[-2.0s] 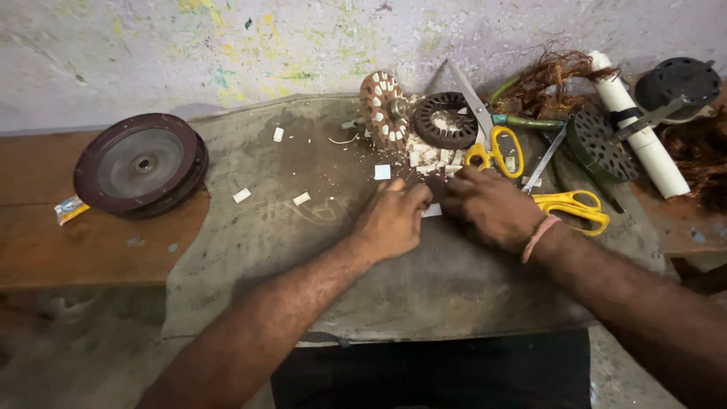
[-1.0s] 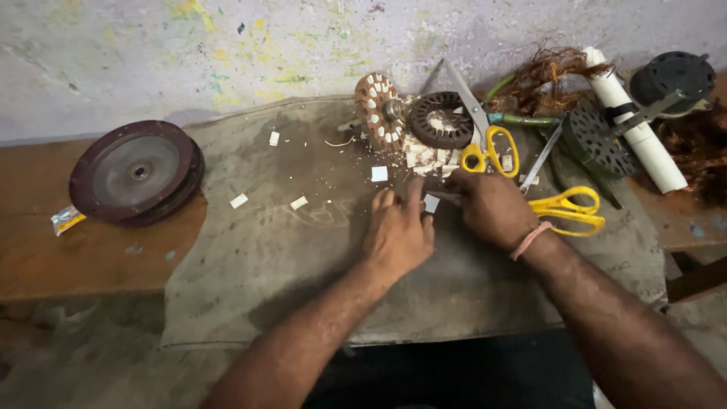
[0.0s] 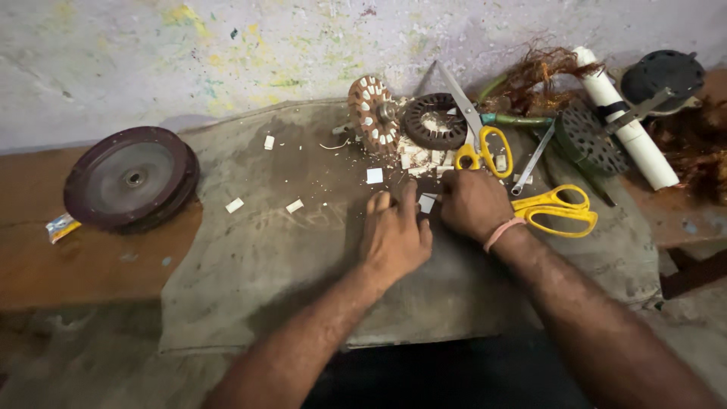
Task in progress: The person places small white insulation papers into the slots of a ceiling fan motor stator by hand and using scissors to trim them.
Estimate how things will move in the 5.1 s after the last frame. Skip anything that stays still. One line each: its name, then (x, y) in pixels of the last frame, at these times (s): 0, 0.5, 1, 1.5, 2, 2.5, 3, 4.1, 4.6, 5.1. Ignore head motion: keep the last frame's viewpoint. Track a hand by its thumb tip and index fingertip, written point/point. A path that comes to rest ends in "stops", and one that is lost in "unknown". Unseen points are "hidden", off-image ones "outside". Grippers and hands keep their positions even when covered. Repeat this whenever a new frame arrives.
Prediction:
yellow-handled scissors: (516, 207) (515, 208) (515, 204) (512, 215) (507, 218) (509, 217) (513, 216) (525, 231) stops
small white insulation paper: (426, 203) (426, 204) (427, 201) (429, 197) (426, 197) (426, 197) (425, 194) (424, 197) (423, 197) (445, 205)
left hand: (424, 222)/(413, 179) (424, 221)/(415, 184) (424, 220)/(415, 185) (428, 228)/(404, 169) (408, 211)/(416, 151) (405, 214)/(418, 153) (404, 203)/(413, 152) (417, 196)/(417, 192) (410, 201)/(407, 188) (433, 204)/(430, 189)
right hand: (443, 196)/(448, 194) (438, 194)/(449, 189) (437, 197)/(447, 192) (446, 212)/(442, 200) (447, 213)/(432, 198) (449, 218)/(434, 206) (453, 218)/(439, 200) (468, 204)/(460, 193) (463, 204)/(462, 197) (450, 212)/(454, 189)

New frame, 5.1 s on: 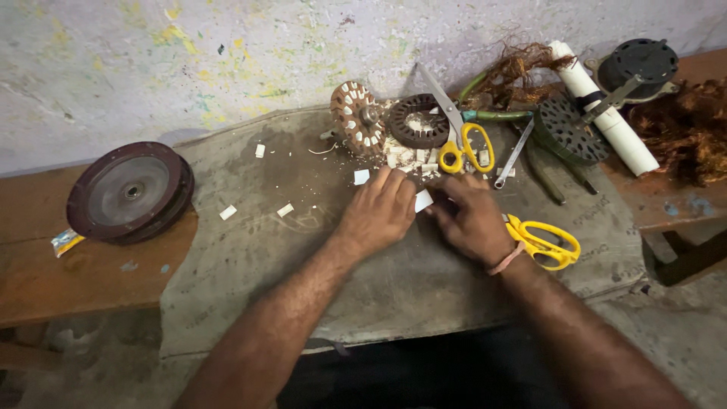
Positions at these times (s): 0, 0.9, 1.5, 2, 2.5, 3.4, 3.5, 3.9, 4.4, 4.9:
small white insulation paper: (423, 201) (427, 204) (421, 207) (416, 207) (382, 178) (399, 206) (399, 206) (396, 209) stops
left hand: (413, 201)/(408, 186) (422, 202)/(418, 198) (414, 202)/(417, 195) (408, 204)/(408, 194) (373, 177)/(370, 176) (393, 200)/(390, 199) (393, 201)/(390, 198) (390, 204)/(389, 200) (386, 208)/(391, 205) (381, 214)/(386, 210)
right hand: (430, 208)/(431, 185) (435, 211)/(441, 192) (433, 206)/(437, 188) (438, 197)/(435, 185) (416, 220)/(422, 212) (421, 204)/(424, 190) (414, 205)/(414, 191) (407, 209)/(402, 199) (409, 210)/(402, 205) (416, 215)/(400, 205)

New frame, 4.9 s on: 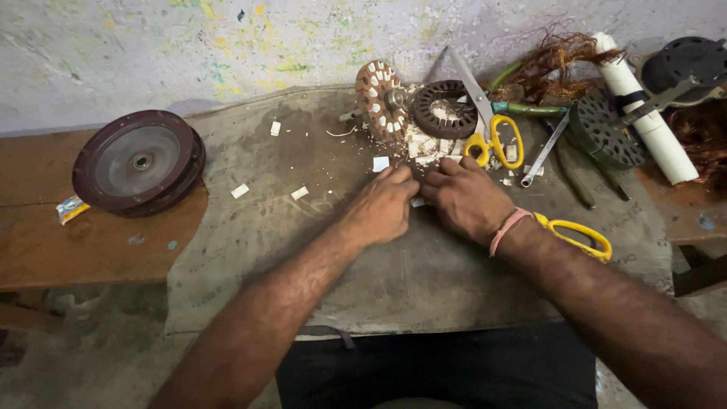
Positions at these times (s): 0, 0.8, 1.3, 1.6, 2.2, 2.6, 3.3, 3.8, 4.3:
yellow-handled scissors: (534, 217) (537, 221) (540, 223) (547, 225) (543, 208) stops
small white insulation paper: (417, 201) (422, 201) (426, 201) (428, 199) (426, 200) (431, 202) (431, 197) (426, 197) (425, 200)
left hand: (405, 202)/(410, 198) (408, 208)/(414, 201) (429, 207)/(414, 202) (434, 202)/(416, 198) (430, 203)/(427, 196) (430, 204)/(426, 201) (429, 204)/(422, 201) (433, 200)/(415, 197) (429, 211)/(413, 197)
right hand: (441, 206)/(425, 194) (450, 211)/(433, 198) (484, 201)/(469, 183) (479, 194)/(469, 184) (474, 198)/(470, 187) (474, 199)/(471, 189) (477, 197)/(473, 188) stops

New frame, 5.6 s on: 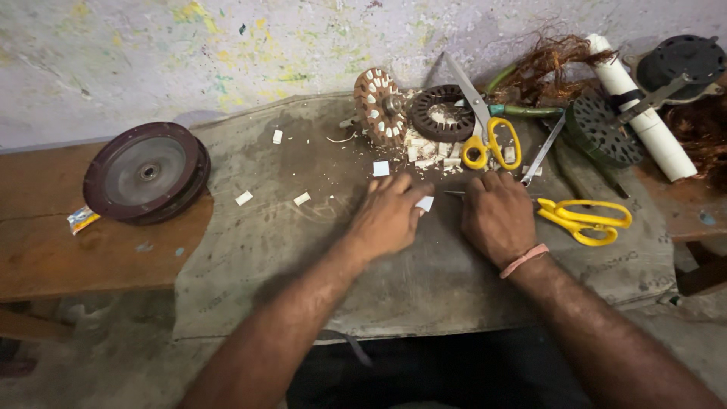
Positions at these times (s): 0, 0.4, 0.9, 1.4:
left hand: (420, 210)/(428, 187) (425, 208)/(424, 191) (427, 201)/(416, 194) (424, 199)/(412, 191)

